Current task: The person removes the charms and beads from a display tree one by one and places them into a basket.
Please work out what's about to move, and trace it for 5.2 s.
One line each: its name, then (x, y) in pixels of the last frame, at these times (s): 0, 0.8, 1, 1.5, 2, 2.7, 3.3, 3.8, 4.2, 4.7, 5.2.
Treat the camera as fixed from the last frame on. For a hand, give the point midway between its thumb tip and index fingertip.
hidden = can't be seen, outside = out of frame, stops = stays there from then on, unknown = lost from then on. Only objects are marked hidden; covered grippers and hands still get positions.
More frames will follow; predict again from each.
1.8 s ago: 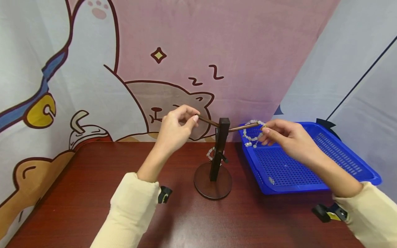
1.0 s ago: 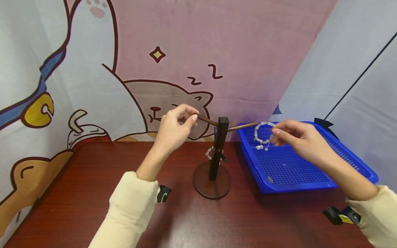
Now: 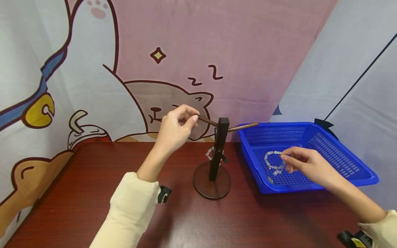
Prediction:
clear bead bracelet with charms: (274, 162) (271, 181) stops
left hand: (202, 116) (202, 116) (202, 116) (202, 116) (202, 116) (203, 116) (205, 117) (214, 136) (229, 156) (232, 159) (225, 161)
right hand: (286, 159) (284, 160) (283, 157) (274, 146) (263, 135) (255, 127) (257, 128) unknown

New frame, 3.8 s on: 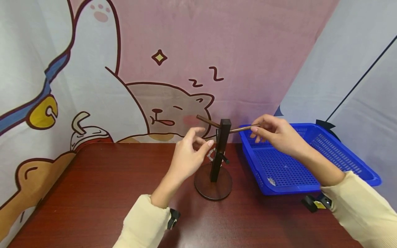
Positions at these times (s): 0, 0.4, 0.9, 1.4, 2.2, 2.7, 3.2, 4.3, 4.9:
pale bead bracelet with charms: (215, 156) (217, 156) (219, 156) (221, 156) (224, 160) (226, 161) (227, 164) stops
left hand: (214, 137) (229, 156) (232, 160) (226, 162) (213, 156) (209, 149) (208, 143) stops

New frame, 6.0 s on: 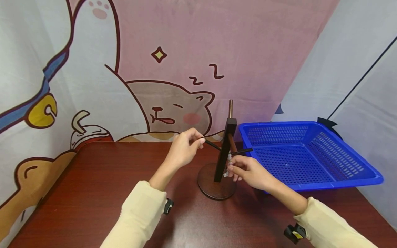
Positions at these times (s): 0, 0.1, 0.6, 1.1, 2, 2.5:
pale bead bracelet with charms: (229, 165) (229, 165) (233, 163) (239, 161) (253, 156) (265, 155)
right hand: (233, 171) (233, 170) (240, 167) (247, 163) (264, 157) (276, 156)

